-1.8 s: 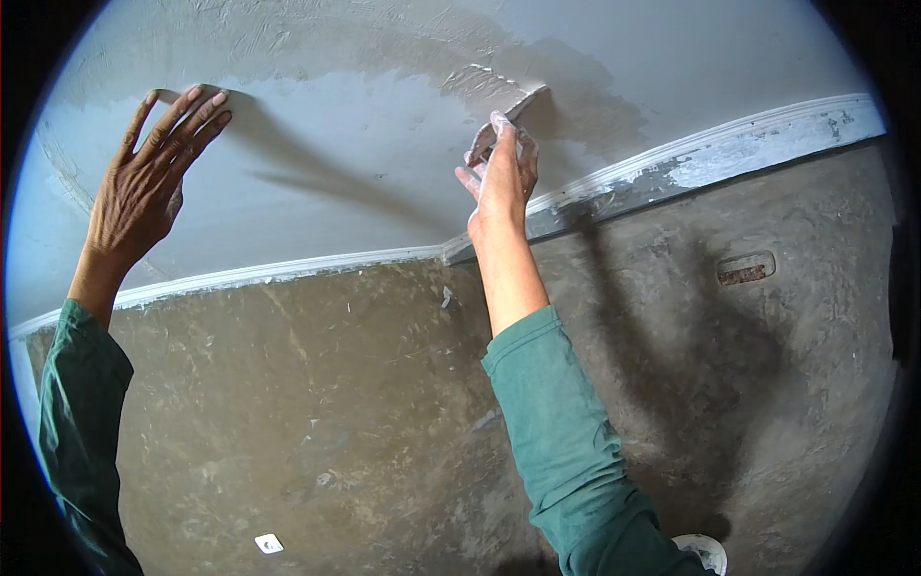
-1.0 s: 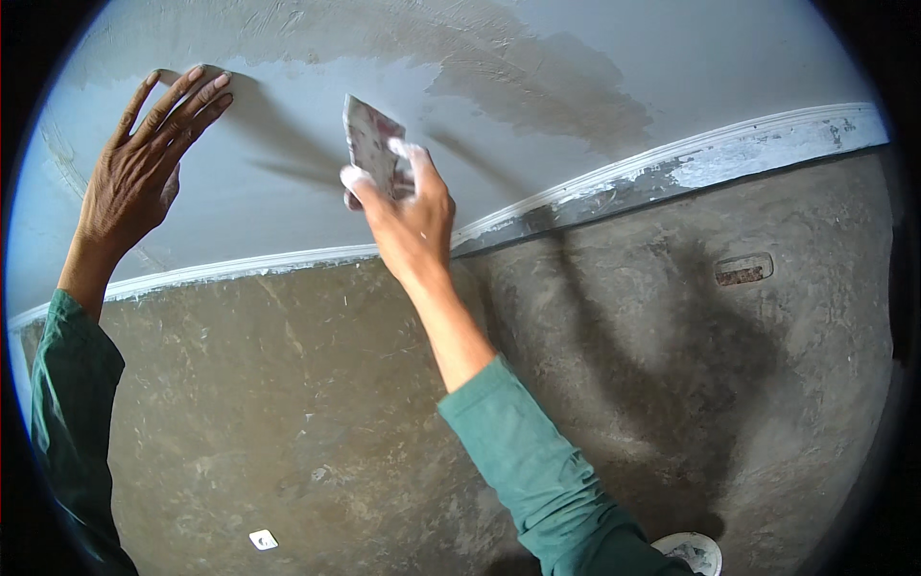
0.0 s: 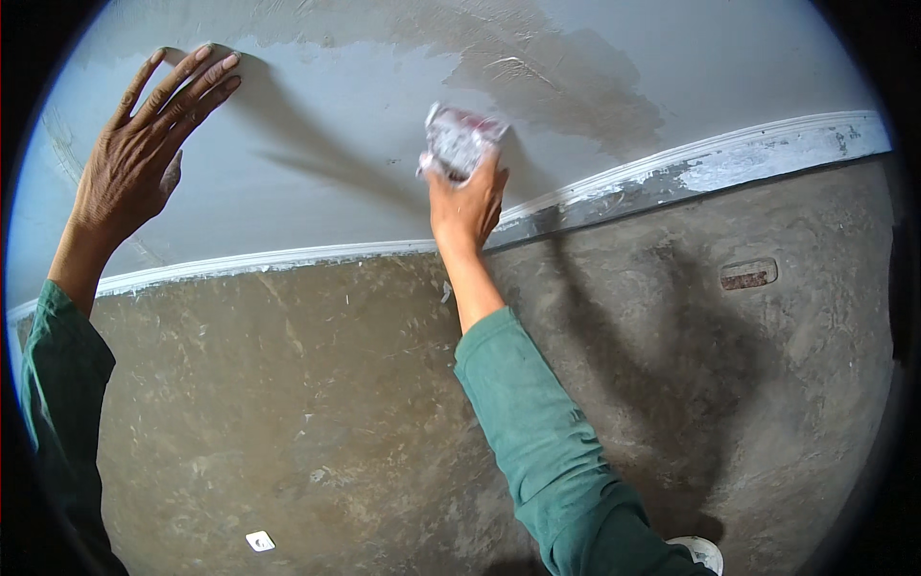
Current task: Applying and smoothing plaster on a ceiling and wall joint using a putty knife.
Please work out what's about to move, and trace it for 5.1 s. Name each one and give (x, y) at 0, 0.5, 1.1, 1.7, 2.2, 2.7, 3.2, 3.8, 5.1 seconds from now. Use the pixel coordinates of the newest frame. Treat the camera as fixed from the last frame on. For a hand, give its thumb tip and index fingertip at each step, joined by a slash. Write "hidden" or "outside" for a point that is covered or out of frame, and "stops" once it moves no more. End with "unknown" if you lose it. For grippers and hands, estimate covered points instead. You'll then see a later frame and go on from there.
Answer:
plaster-covered red putty scraper: (460, 141) (533, 106) (441, 141) (486, 93) (539, 65) (503, 113) (513, 102) (461, 134) (549, 114)
right hand: (436, 160)/(492, 146) (517, 110)/(545, 115) (406, 170)/(463, 138) (449, 123)/(518, 93) (502, 73)/(560, 74) (469, 137)/(517, 123) (512, 91)/(519, 108) (419, 161)/(491, 128) (516, 124)/(568, 120)

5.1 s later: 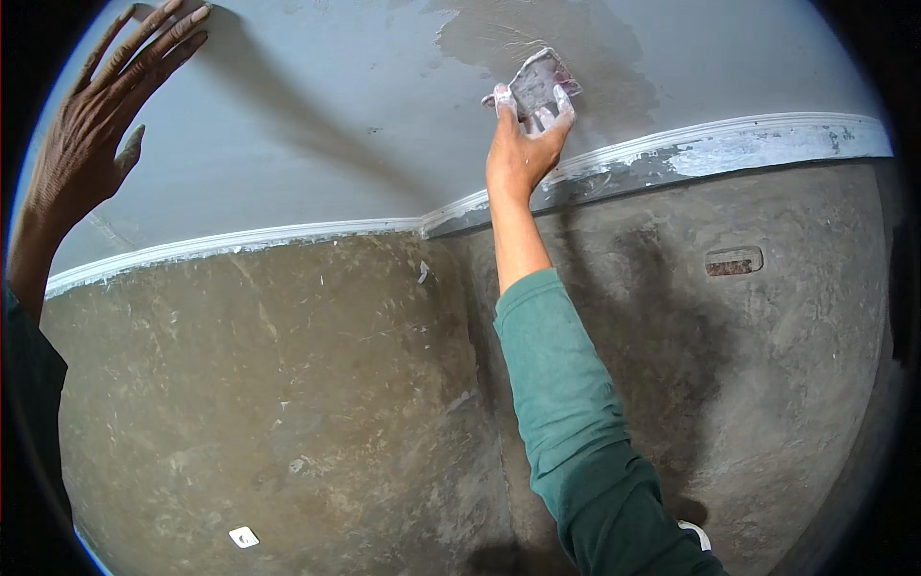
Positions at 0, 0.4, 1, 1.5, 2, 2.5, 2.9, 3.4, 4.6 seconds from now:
plaster-covered red putty scraper: (537, 86) (490, 73) (513, 114) (503, 71) (513, 121) (510, 85) (407, 32) (510, 107) (420, 73)
right hand: (502, 95)/(555, 94) (466, 69)/(515, 81) (531, 101)/(517, 116) (535, 53)/(505, 79) (535, 115)/(493, 120) (537, 69)/(505, 88) (395, 22)/(420, 52) (499, 103)/(512, 118) (432, 78)/(423, 95)

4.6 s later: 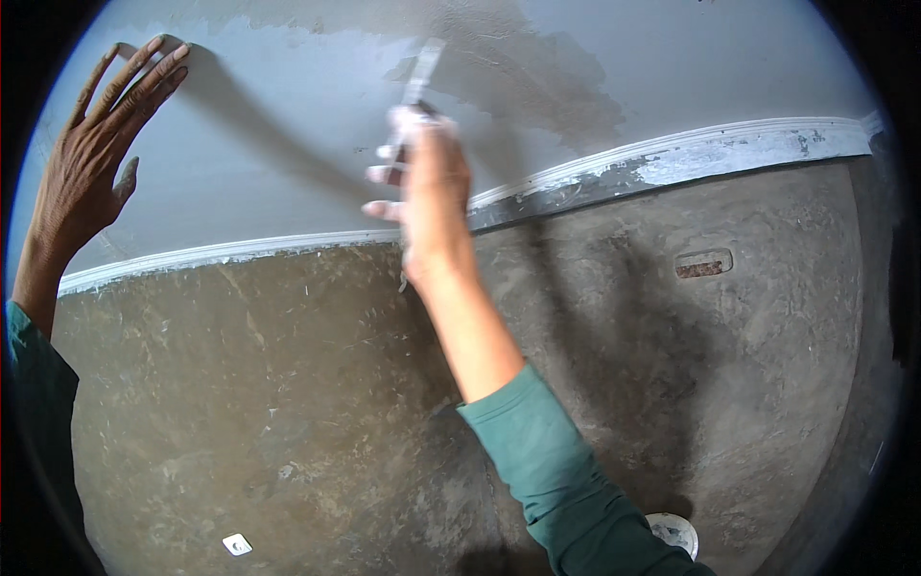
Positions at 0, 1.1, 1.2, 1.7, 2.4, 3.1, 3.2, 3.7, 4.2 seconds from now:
plaster-covered red putty scraper: (413, 101) (503, 112) (472, 98) (409, 106) (397, 56) (440, 36) (428, 37) (341, 107) (420, 76)
left hand: (119, 167)/(162, 79) (114, 158)/(176, 56) (107, 162)/(165, 65) stops
right hand: (423, 109)/(415, 119) (522, 103)/(494, 117) (488, 84)/(466, 103) (378, 120)/(428, 113) (347, 64)/(436, 61) (383, 53)/(482, 28) (370, 53)/(465, 35) (304, 128)/(378, 97) (425, 64)/(446, 83)

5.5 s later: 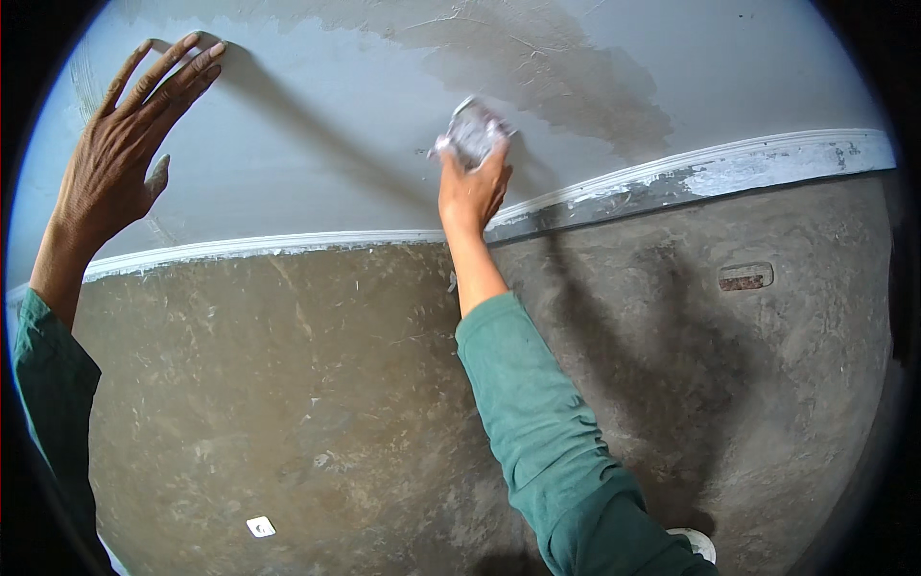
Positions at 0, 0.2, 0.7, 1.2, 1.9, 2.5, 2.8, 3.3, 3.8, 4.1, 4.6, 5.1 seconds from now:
plaster-covered red putty scraper: (472, 132) (497, 149) (513, 84) (339, 127) (751, 253) outside outside outside hidden outside (624, 5) hidden
right hand: (442, 146)/(498, 126) (482, 154)/(506, 151) (507, 75)/(531, 93) (320, 150)/(373, 120) (736, 313)/(765, 232) outside outside unknown

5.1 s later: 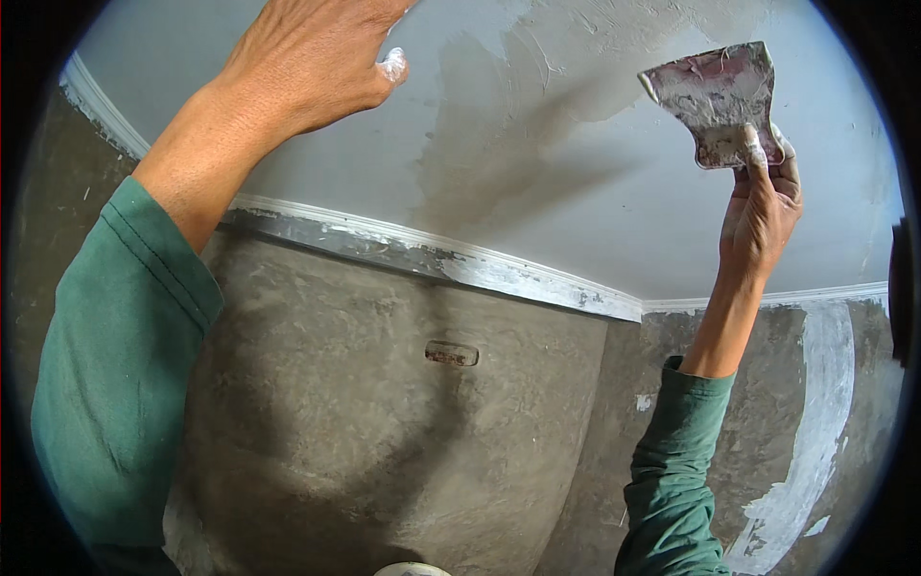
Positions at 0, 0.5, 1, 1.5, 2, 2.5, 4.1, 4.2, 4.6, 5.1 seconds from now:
plaster-covered red putty scraper: (717, 101) (679, 69) (722, 141) (683, 59) (621, 138) (586, 144) (490, 179) (471, 227) (374, 477) outside
right hand: (754, 134)/(762, 119) (714, 83)/(713, 74) (752, 161)/(758, 162) (703, 89)/(703, 97) (633, 172)/(632, 176) (593, 164)/(595, 169) (495, 198)/(497, 205) (478, 240)/(480, 241) (390, 499)/(390, 486) outside

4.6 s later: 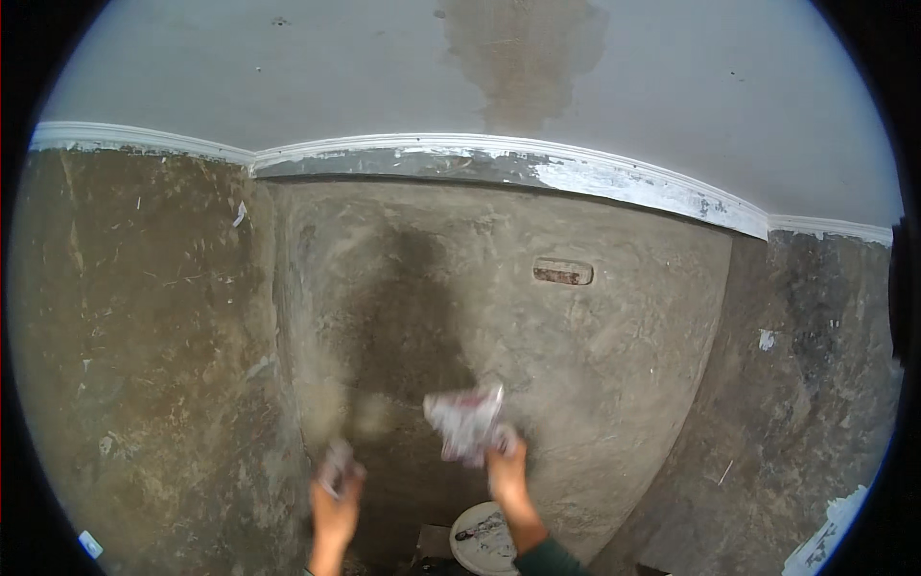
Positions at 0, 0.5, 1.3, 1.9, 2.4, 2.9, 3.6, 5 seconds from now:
plaster-covered red putty scraper: (466, 420) (415, 531) (454, 539) (548, 542) (548, 544) (537, 545) (521, 560) (531, 543)
left hand: (359, 477)/(348, 450) (404, 556)/(407, 552) (450, 565)/(446, 558) outside/(477, 571) outside outside outside outside
right hand: (480, 445)/(482, 431) (435, 541)/(437, 540) (451, 557)/(458, 543) (558, 544)/(543, 543) (565, 542)/(547, 543) (543, 527)/(541, 536) (522, 542)/(523, 550) (535, 546)/(533, 541)

